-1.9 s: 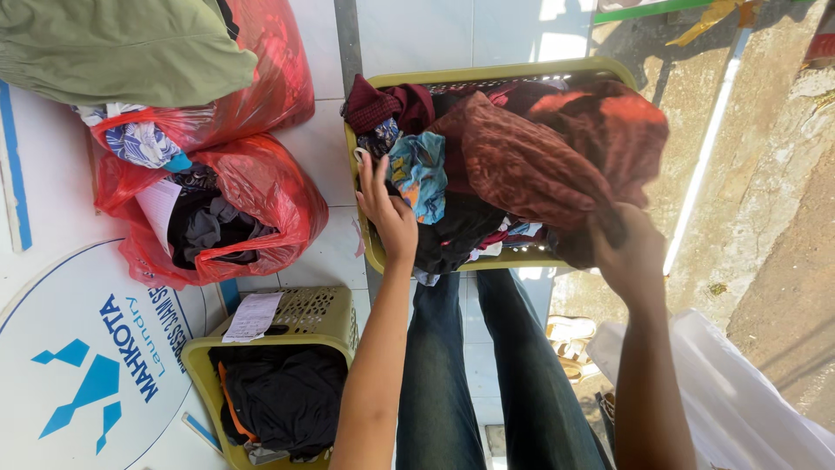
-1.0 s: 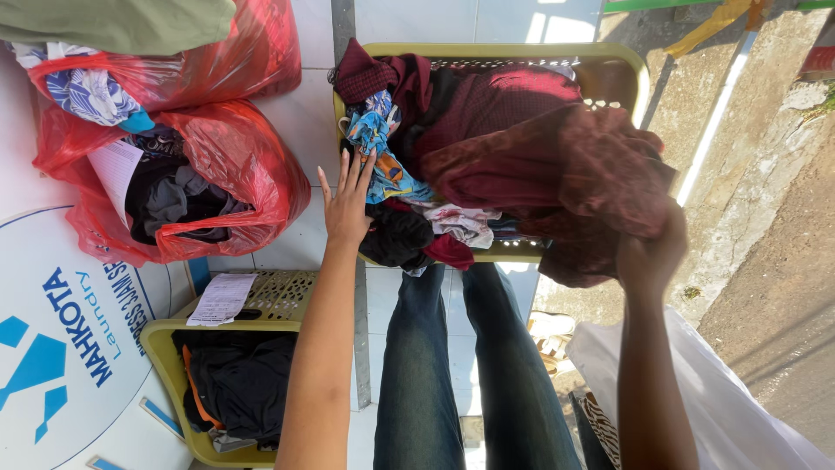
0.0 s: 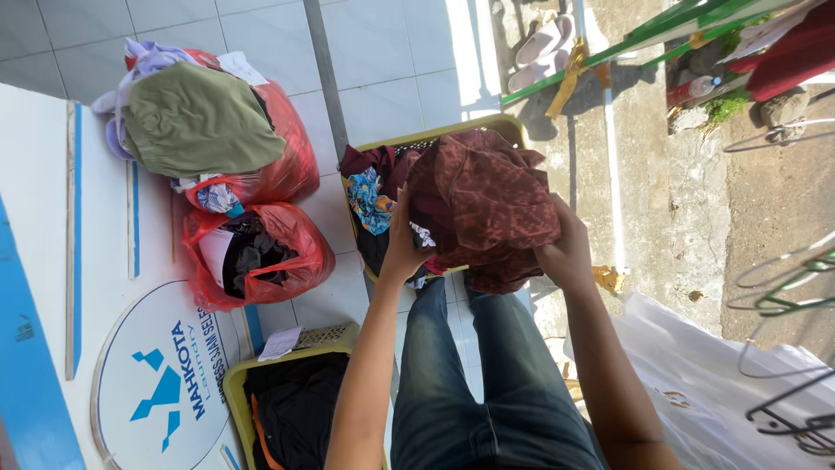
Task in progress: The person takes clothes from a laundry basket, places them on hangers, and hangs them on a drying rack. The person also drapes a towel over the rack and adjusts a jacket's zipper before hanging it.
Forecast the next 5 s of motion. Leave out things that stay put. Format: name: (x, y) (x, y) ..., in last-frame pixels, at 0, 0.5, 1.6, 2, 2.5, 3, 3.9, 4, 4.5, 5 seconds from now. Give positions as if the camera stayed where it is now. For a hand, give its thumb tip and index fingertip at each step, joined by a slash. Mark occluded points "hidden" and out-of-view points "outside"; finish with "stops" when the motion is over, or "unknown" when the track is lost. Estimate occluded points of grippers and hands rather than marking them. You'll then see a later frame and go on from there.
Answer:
maroon patterned shirt: (489, 202) (590, 252) outside outside outside hidden outside outside outside outside
left hand: (438, 247)/(407, 189) (464, 261)/(470, 227) outside unknown
right hand: (525, 216)/(526, 196) (704, 272)/(723, 205) outside outside unknown

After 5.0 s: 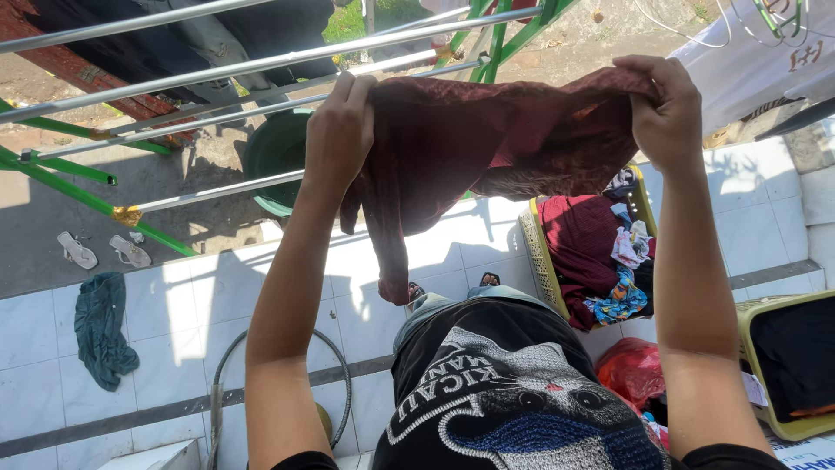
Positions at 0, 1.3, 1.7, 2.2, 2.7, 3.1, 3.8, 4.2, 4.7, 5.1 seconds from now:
maroon patterned shirt: (483, 144) (498, 214) (611, 175) (655, 89) (676, 53) (747, 102) (676, 63) (739, 26) (781, 32) (703, 24)
white wire hanger: hidden hidden hidden outside outside outside (818, 179) (799, 112) outside outside
left hand: (378, 108)/(377, 96) (410, 172)/(432, 134) (542, 128)/(539, 119) (631, 90)/(623, 75) (632, 46)/(620, 44) (695, 15)/(687, 18) (732, 6)/(731, 20) (771, 98)/(797, 74) outside outside
right hand: (636, 90)/(623, 69) (631, 167)/(621, 120) (751, 173)/(801, 120) (695, 37)/outside (800, 36)/(800, 32) outside (817, 176)/(796, 186) (780, 112)/(759, 122) outside (700, 100)/(715, 87)

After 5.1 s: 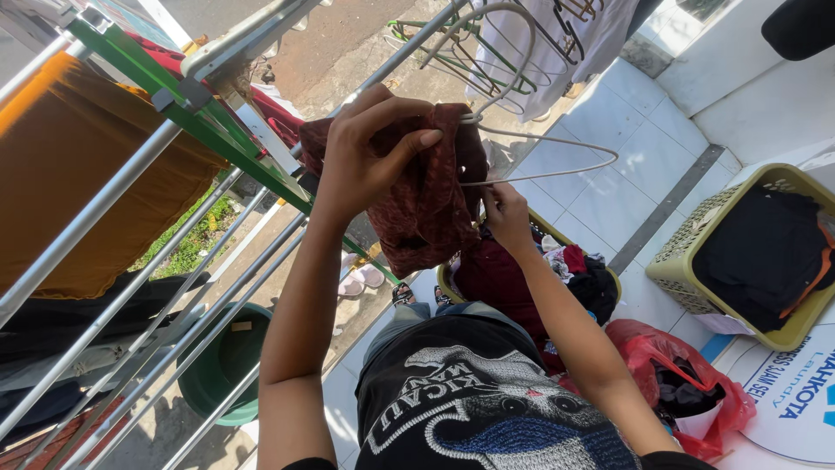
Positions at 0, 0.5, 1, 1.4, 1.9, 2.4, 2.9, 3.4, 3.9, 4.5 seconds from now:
maroon patterned shirt: (417, 183) (419, 180) (502, 164) (506, 176) (539, 198) (568, 173) (554, 165) (520, 210) (518, 217) (536, 228)
white wire hanger: (483, 137) (423, 128) (499, 144) (508, 147) (582, 140) (580, 133) (594, 112) (540, 169) (504, 173) (530, 191)
left hand: (432, 139)/(423, 113) (371, 122)/(359, 104) (459, 145)/(446, 128) (476, 159)/(468, 140) (454, 129)/(448, 114) (487, 175)/(506, 166) (518, 173)/(550, 146) (524, 190)/(520, 181) (509, 212)/(529, 185) (505, 205)/(504, 193)
right hand: (484, 187)/(486, 172) (513, 222)/(511, 209) (589, 144)/(602, 136) (563, 174)/(585, 152) (601, 167)/(639, 153) (618, 151)/(651, 128) (633, 130)/(668, 108) (599, 168)/(611, 176) (560, 221)/(558, 225) (604, 228)/(602, 230)

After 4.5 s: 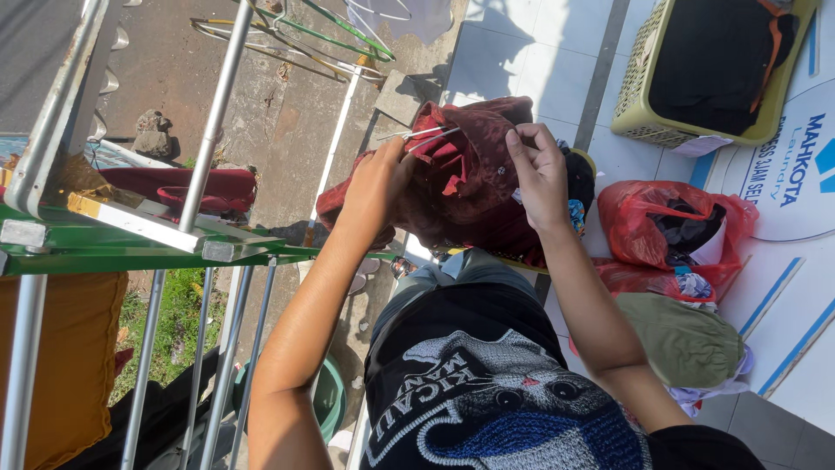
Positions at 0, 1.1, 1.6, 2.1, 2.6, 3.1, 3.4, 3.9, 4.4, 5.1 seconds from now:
maroon patterned shirt: (450, 170) (483, 161) (445, 161) (445, 159) (440, 159) (430, 151) (433, 143) (414, 173) (424, 187) (409, 95)
white wire hanger: (424, 137) (456, 141) (421, 142) (415, 149) (405, 154) (395, 150) (394, 141) (381, 150) (448, 111) (446, 50)
left hand: (410, 162)/(404, 151) (448, 199)/(436, 180) (441, 188)/(429, 182) (432, 182)/(429, 178) (424, 181)/(422, 181) (417, 183)/(418, 176) (424, 178)/(422, 169) (420, 218)/(428, 202) (430, 241)/(454, 202) (386, 82)/(377, 62)
right hand: (511, 136)/(510, 138) (462, 212)/(472, 193) (479, 184)/(488, 145) (455, 183)/(462, 170) (447, 188)/(454, 176) (441, 190)/(449, 178) (436, 197)/(449, 181) (504, 126)/(510, 131) (468, 119)/(467, 107) (477, 76)/(472, 24)

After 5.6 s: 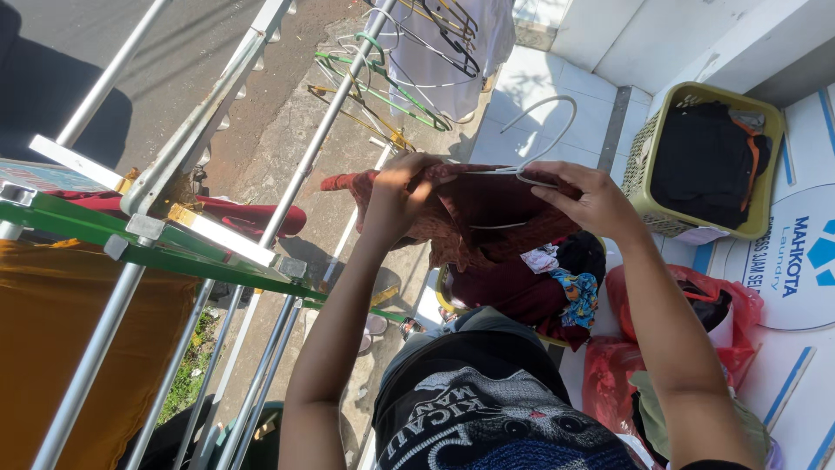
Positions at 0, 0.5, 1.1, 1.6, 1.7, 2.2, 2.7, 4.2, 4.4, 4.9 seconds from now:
maroon patterned shirt: (476, 209) (572, 185) (555, 83) (479, 45) (469, 55) outside stops
white wire hanger: (511, 176) (644, 96) outside outside (450, 1) outside hidden hidden hidden hidden
burgundy checked garment with elastic waist: (509, 294) (509, 294) (509, 294) (509, 294) (509, 294) (509, 294) (509, 294) (496, 259) (501, 258) (466, 286)
bunch of yellow and black hangers: (441, 33) (441, 33) (435, 9) (431, 19) (431, 25) (442, 12) hidden hidden hidden hidden
left hand: (433, 180)/(435, 162) (445, 177)/(434, 140) (438, 61)/(421, 7) (432, 69)/(402, 21) (433, 69)/(403, 22) (456, 121)/(438, 75) (515, 276)/(500, 238) (473, 307)/(466, 315) (465, 301)/(469, 314) (445, 291)/(447, 281)
right hand: (541, 196)/(535, 168) (663, 141)/(670, 135) (585, 50)/(588, 49) (478, 24)/(477, 20) (468, 37)/(467, 31) (494, 103)/(495, 91) (523, 259)/(519, 253) (516, 290)/(509, 276) (534, 290)/(524, 276) (529, 321)/(514, 284)

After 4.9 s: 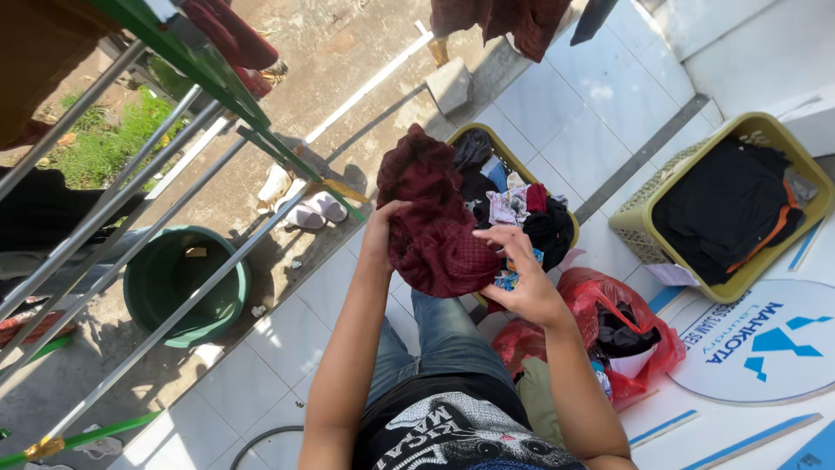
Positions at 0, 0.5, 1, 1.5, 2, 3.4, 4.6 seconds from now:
burgundy checked garment with elastic waist: (431, 215) (239, 263) (192, 327) (123, 397) (137, 408) outside (34, 287)
left hand: (405, 209)/(414, 200) (133, 271)/(108, 218) outside outside outside outside outside
right hand: (476, 292)/(484, 241) (345, 247)/(345, 196) (250, 195)/(228, 179) (131, 285)/(117, 276) (111, 284)/(62, 283) outside (33, 117)/(31, 106)

